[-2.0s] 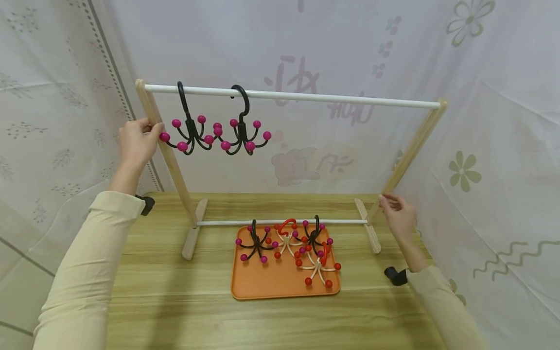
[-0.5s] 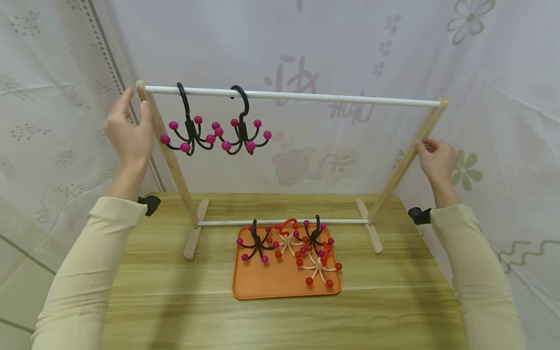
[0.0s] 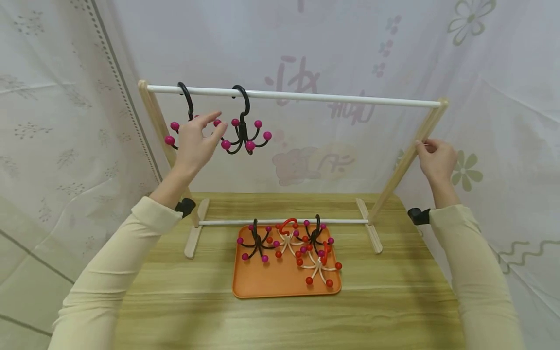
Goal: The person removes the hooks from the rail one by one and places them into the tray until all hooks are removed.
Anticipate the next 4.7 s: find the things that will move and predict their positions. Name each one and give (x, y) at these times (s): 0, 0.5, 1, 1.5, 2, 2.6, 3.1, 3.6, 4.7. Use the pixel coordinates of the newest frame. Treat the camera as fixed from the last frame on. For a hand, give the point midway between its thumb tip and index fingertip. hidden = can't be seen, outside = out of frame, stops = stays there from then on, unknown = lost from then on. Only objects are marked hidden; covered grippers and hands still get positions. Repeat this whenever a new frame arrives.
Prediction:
black multi-arm hook with pink ball tips: (243, 131) (243, 131) (243, 131) (243, 131) (240, 122) (246, 158) (258, 185) (268, 210) (286, 264)
left hand: (215, 116) (239, 112) (237, 107) (240, 104) (234, 95) (244, 139) (255, 169) (267, 199) (284, 258)

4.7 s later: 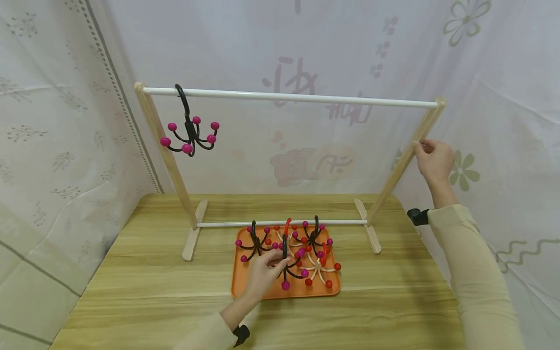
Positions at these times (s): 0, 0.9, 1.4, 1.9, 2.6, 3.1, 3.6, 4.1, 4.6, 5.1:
left hand: (283, 260) (288, 267) (289, 271) (282, 267) (238, 200) (193, 145) (171, 107) (178, 99) (177, 97) (175, 94)

